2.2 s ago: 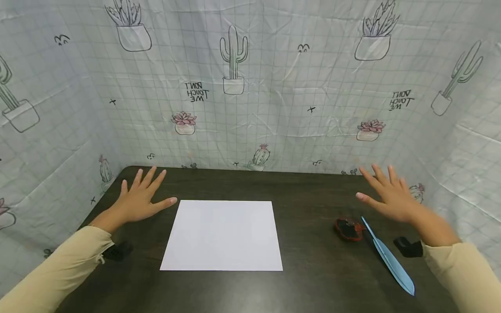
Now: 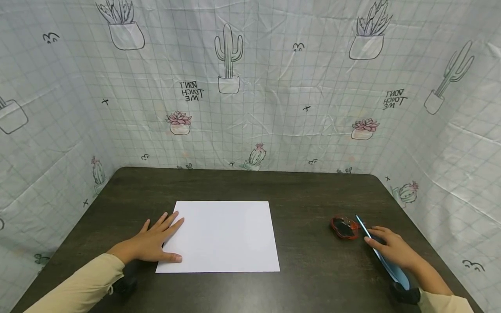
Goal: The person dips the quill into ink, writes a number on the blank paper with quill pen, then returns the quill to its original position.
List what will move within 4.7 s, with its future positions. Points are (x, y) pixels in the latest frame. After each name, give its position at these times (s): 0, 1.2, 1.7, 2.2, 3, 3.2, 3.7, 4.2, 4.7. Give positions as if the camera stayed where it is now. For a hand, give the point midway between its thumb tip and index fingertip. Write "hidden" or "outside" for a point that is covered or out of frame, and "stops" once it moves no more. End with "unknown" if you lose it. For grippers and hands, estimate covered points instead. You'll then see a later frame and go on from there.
blue feather quill pen: (383, 255) (380, 247) (371, 241) (368, 238) (377, 233) (384, 231) (406, 230) (405, 229) (400, 229)
right hand: (372, 233) (373, 226) (371, 217) (369, 209) (376, 206) (376, 208) (375, 212) (373, 216) (362, 217)

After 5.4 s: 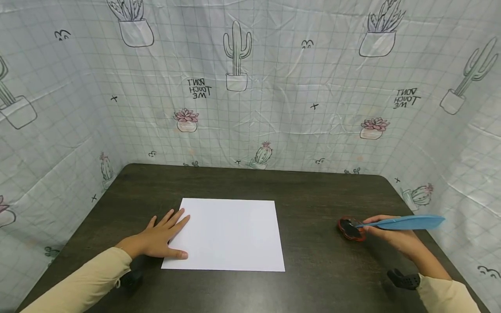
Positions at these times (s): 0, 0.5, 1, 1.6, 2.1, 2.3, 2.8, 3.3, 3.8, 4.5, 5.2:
blue feather quill pen: (402, 223) (392, 216) (389, 215) (386, 213) (387, 214) (386, 213) (383, 212) (385, 213) (385, 216) (385, 216) (367, 206)
right hand: (369, 224) (367, 225) (366, 225) (365, 223) (365, 225) (364, 225) (364, 225) (365, 225) (364, 226) (365, 225) (341, 211)

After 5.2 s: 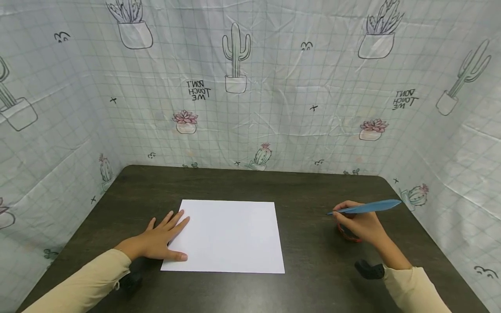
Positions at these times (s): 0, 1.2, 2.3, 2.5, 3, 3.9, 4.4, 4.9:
blue feather quill pen: (366, 207) (283, 202) (257, 205) (257, 205) (256, 206) (255, 207) (252, 210) (249, 212)
right hand: (340, 213) (265, 205) (247, 211) (247, 211) (247, 211) (246, 212) (242, 215) (239, 219)

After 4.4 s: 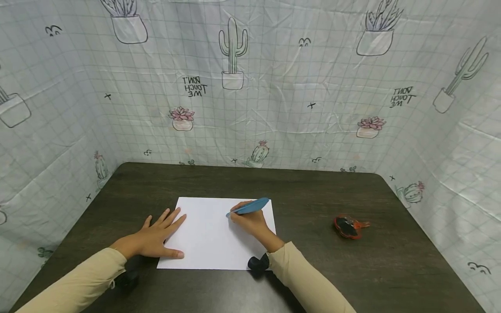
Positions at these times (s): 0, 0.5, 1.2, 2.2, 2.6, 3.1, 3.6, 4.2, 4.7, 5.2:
blue feather quill pen: (249, 208) (246, 210) (243, 217) (246, 223) (251, 223) (258, 222) (263, 220) (261, 219) (252, 220) (245, 220)
right hand: (239, 213) (236, 216) (230, 226) (234, 237) (239, 239) (245, 237) (249, 233) (248, 226) (242, 225) (234, 226)

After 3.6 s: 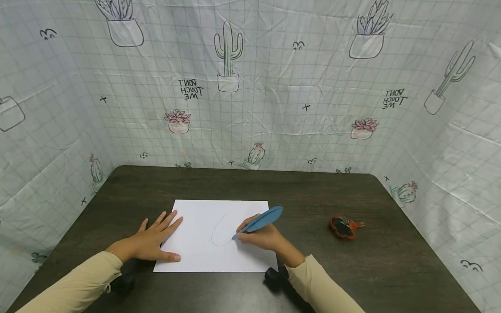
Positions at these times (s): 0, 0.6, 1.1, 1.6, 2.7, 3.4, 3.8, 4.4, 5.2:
blue feather quill pen: (259, 222) (257, 220) (248, 221) (242, 222) (238, 225) (244, 216) (257, 206) (284, 198) (320, 205)
right hand: (246, 234) (245, 227) (238, 226) (230, 228) (226, 232) (230, 224) (241, 212) (266, 199) (300, 200)

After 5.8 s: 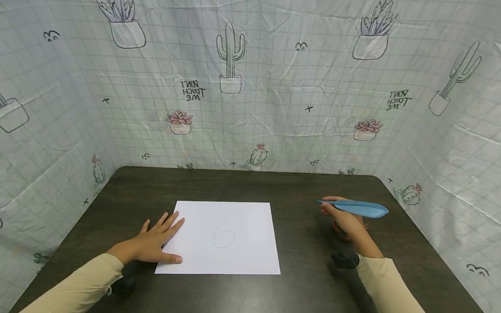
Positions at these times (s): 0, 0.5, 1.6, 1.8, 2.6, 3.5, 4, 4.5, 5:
blue feather quill pen: (355, 207) (374, 211) (342, 219) (332, 213) (354, 234) (372, 251) (376, 254) (382, 258) (383, 258)
right hand: (330, 200) (347, 201) (357, 204) (361, 197) (359, 205) (365, 223) (367, 226) (372, 230) (373, 230)

